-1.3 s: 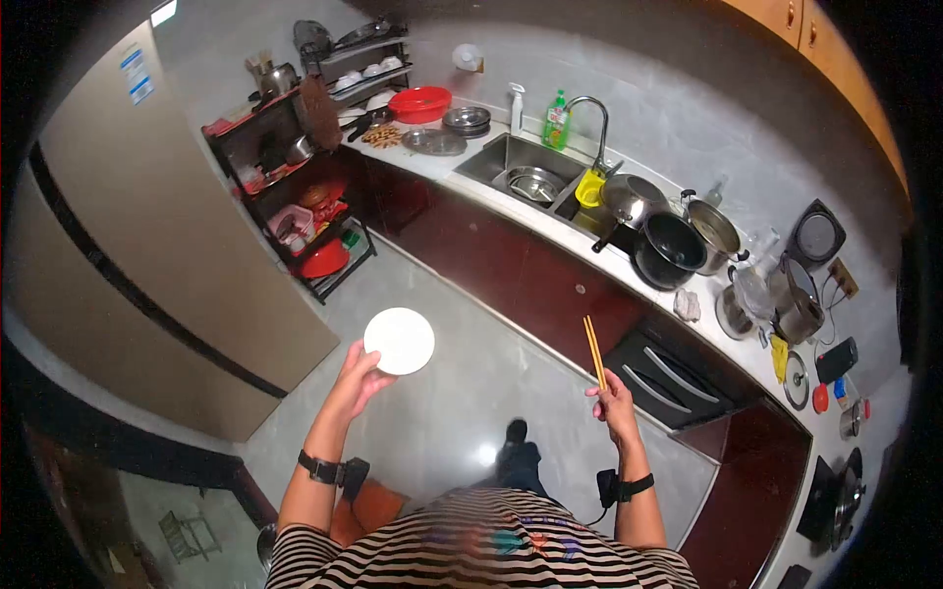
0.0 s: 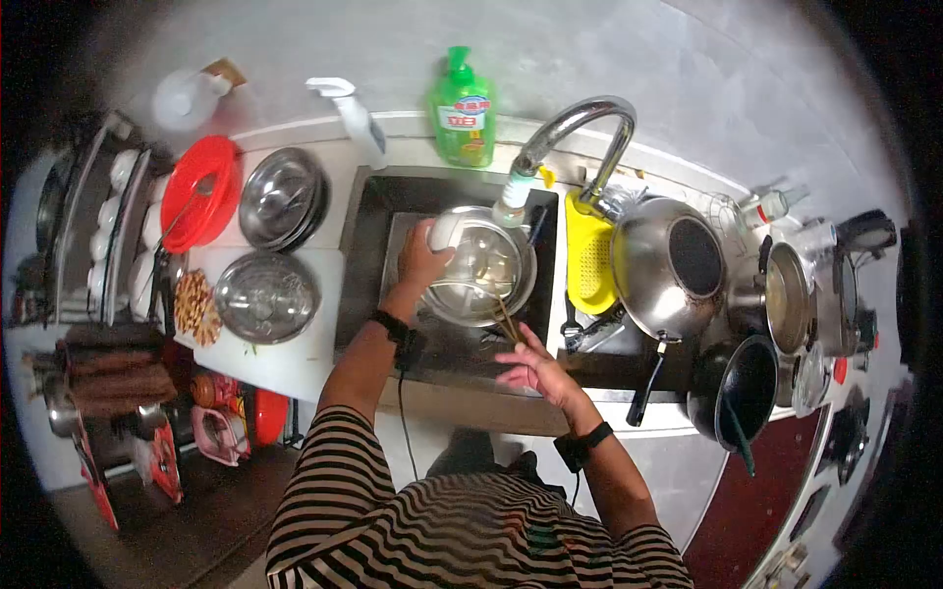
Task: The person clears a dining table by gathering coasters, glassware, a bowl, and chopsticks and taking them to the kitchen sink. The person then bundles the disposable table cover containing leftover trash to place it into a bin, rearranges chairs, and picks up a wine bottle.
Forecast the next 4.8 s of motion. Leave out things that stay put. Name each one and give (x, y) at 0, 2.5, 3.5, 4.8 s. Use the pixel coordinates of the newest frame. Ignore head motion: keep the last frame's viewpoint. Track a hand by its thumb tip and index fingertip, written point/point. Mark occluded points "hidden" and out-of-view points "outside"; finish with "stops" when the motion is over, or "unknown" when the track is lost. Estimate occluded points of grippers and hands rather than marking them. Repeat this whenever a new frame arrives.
left hand: (451, 249)/(433, 223) outside outside outside
right hand: (521, 344)/(522, 330) outside outside outside

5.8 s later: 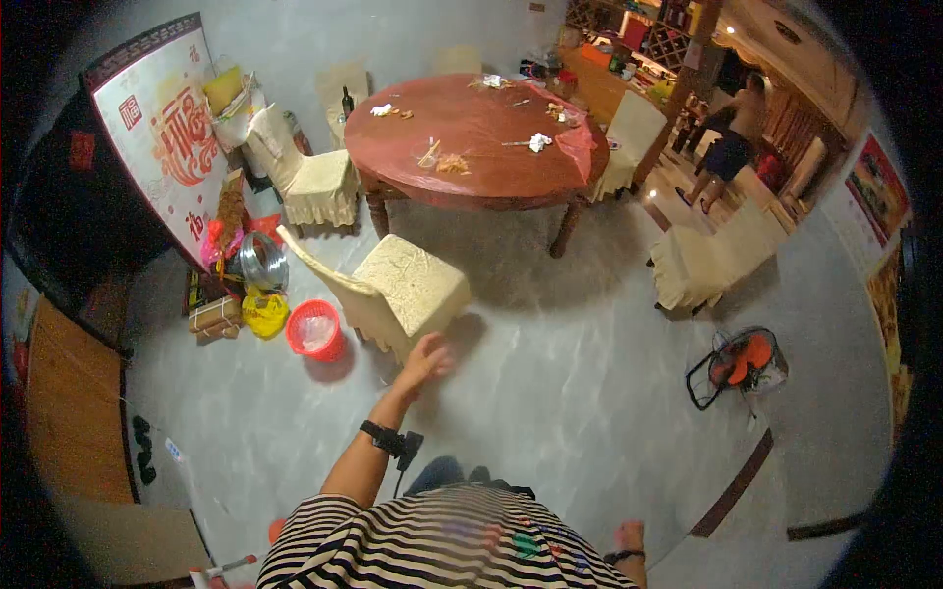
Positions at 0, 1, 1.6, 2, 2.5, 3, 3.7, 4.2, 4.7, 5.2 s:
pink plastic table cover: (474, 135) (474, 135) (474, 135) (494, 122) (502, 114) (502, 106) (518, 92) (515, 96) (514, 91) (502, 103)
left hand: (445, 350)/(441, 335) (454, 219)/(459, 227) (480, 204)/(467, 206) (447, 229)/(446, 233) (437, 178)/(440, 182) (445, 117)/(441, 119) (527, 98)/(528, 102) (528, 106)/(528, 109) (518, 112)/(518, 115) (520, 128)/(523, 126)
right hand: (622, 521)/(621, 518) (664, 249)/(664, 253) (601, 152)/(601, 155) (591, 143)/(593, 145) (588, 132)/(586, 136) (593, 114)/(593, 115) (545, 96)/(545, 96) (536, 113)/(534, 113) (534, 100)/(532, 101) (505, 95)/(503, 99)

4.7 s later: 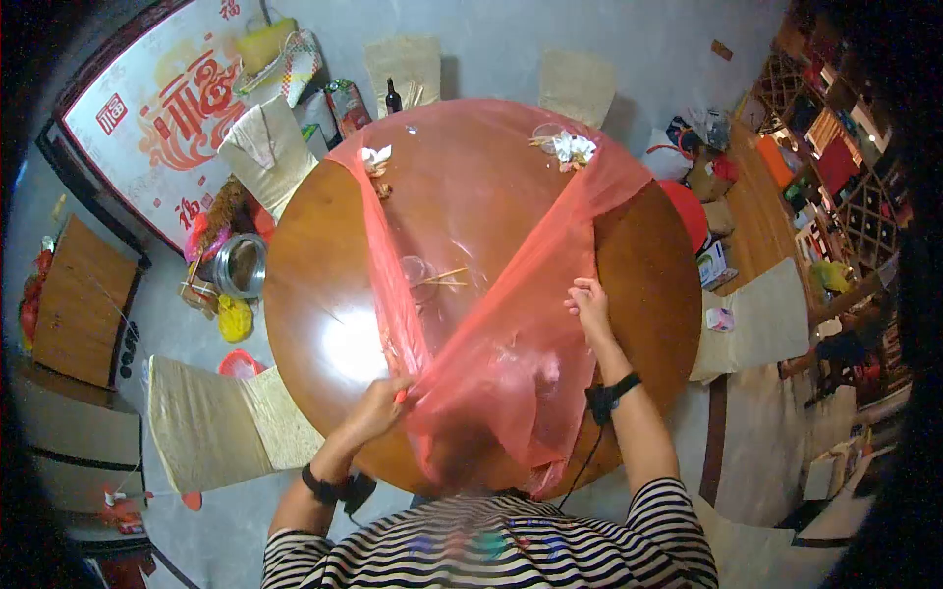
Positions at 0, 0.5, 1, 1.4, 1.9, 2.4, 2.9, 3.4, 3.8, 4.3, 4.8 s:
pink plastic table cover: (486, 294) (480, 283) (494, 299) (477, 289) (459, 297) (456, 313) (445, 320) (447, 312) (440, 305) (406, 285) (394, 251)
left hand: (416, 392)/(423, 391) (381, 442)/(396, 436) (378, 422)/(383, 422) (417, 344)/(427, 340) (448, 350)/(446, 349) (416, 414)/(413, 409) (403, 445)/(402, 436) (404, 444)/(405, 435) (442, 431)/(447, 426) (382, 391)/(390, 384) (279, 178)/(287, 179)
right hand: (573, 287)/(574, 282) (546, 226)/(541, 231) (518, 225)/(521, 224) (472, 319)/(475, 318) (445, 397)/(444, 390) (602, 346)/(603, 332) (889, 333)/(891, 325) (853, 403)/(851, 417) (560, 415)/(562, 390) (411, 385)/(414, 369) (436, 352)/(438, 349)

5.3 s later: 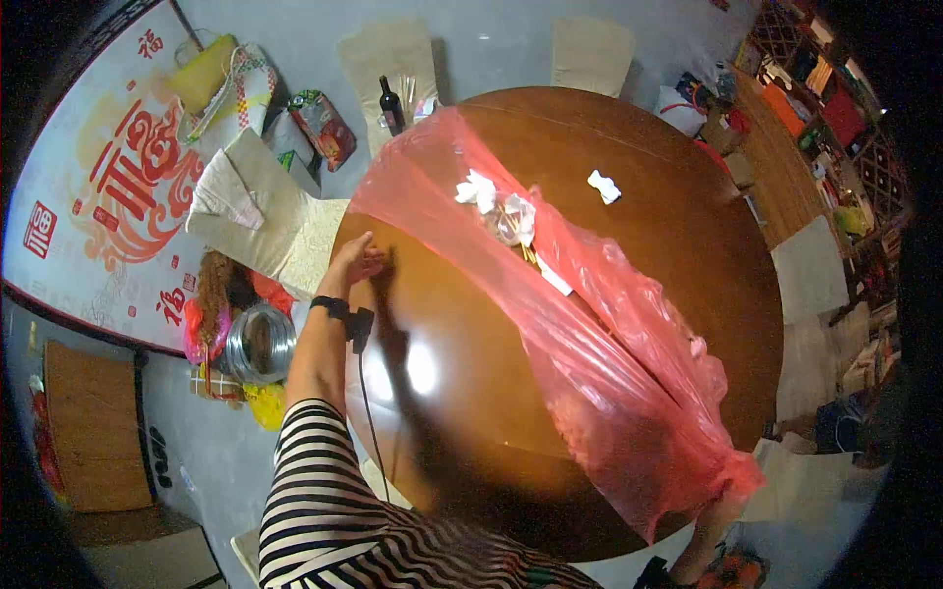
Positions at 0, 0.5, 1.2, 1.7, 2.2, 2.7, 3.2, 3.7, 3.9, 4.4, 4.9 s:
pink plastic table cover: (589, 324) (567, 292) (627, 324) (629, 341) (617, 325) (616, 336) (648, 362) (681, 396) (692, 407) (703, 446) (677, 429)
left hand: (368, 230)/(372, 237) (373, 184)/(374, 178) (569, 198)/(582, 184) (605, 194)/(601, 169) (612, 215)/(618, 194) (612, 212)/(607, 209) (627, 314)/(620, 306) (661, 368)/(663, 351) (691, 454)/(699, 440) (656, 482)/(686, 441) (684, 422)/(684, 373)
right hand: (728, 475)/(721, 471) (740, 496)/(746, 486) (693, 490)/(695, 480) (672, 486)/(673, 482) (694, 439)/(697, 435) (693, 441)/(697, 434) (697, 496)/(697, 488) (721, 488)/(733, 465) (706, 472)/(724, 438) (684, 524)/(705, 496) (693, 513)/(744, 487)

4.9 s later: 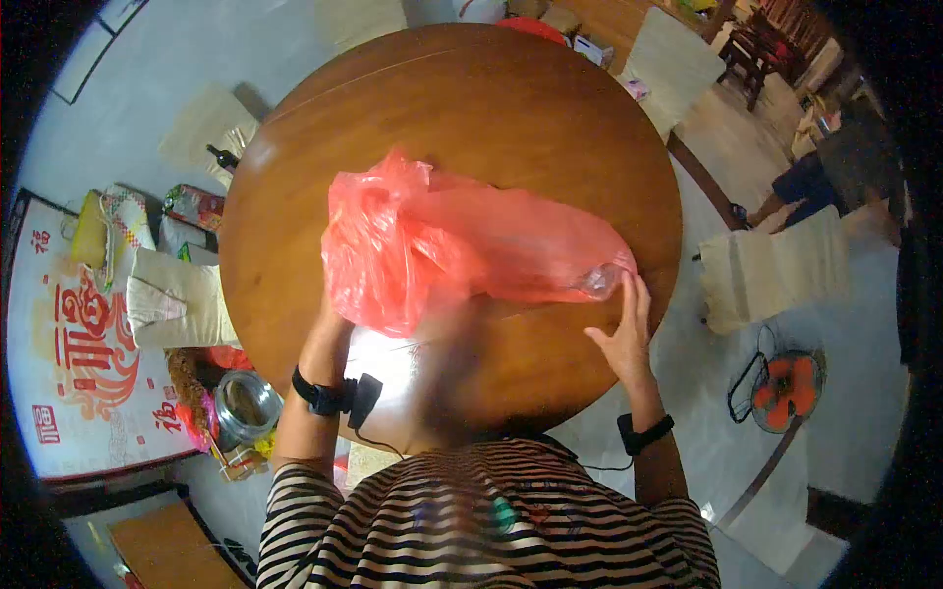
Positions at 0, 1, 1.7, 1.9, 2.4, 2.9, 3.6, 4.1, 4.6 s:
pink plastic table cover: (442, 247) (366, 277) (353, 236) (268, 285) outside outside outside outside outside
metal can pull tab: hidden (428, 372) (428, 372) (428, 372) (434, 370) (445, 471) (459, 568) (427, 587) (420, 525)
left hand: (412, 235)/(395, 199) (346, 294)/(372, 289) (313, 242)/(328, 236) (260, 317)/(271, 307) outside outside outside outside outside
right hand: (593, 328)/(629, 271) (404, 230)/(404, 216) (440, 357)/(429, 351) (426, 383)/(410, 377) (432, 367)/(425, 367) (441, 359)/(440, 358) (457, 565)/(455, 564) (427, 583)/(426, 583) (420, 526)/(413, 519)

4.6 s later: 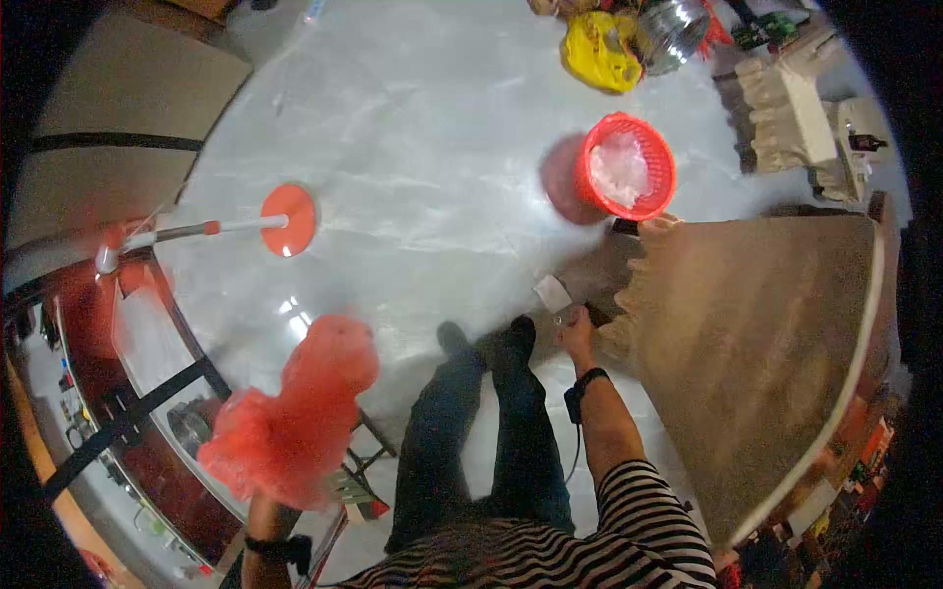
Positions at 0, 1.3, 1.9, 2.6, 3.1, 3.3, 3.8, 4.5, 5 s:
pink plastic table cover: (292, 420) (317, 335) (318, 314) (419, 112) outside outside outside (797, 25) (758, 72)
red plastic waste basket: (625, 168) (626, 171) (532, 210) (493, 163) (543, 16) outside outside (743, 62) (746, 84)
flat white paper napkin: (553, 293) (608, 174) (524, 229) hidden hidden hidden hidden hidden hidden
left hand: (284, 468)/(290, 465) (339, 317)/(343, 320) (318, 322)/(323, 323) (355, 139)/(370, 144) outside outside outside (809, 40)/(799, 37) (803, 46)/(799, 50)
right hand: (558, 321)/(568, 307) (631, 211)/(641, 213) (561, 247)/(561, 242) (536, 225)/(536, 211) (598, 25)/(596, 28) (617, 3)/(615, 9) outside (776, 91)/(776, 94) (784, 121)/(774, 106)

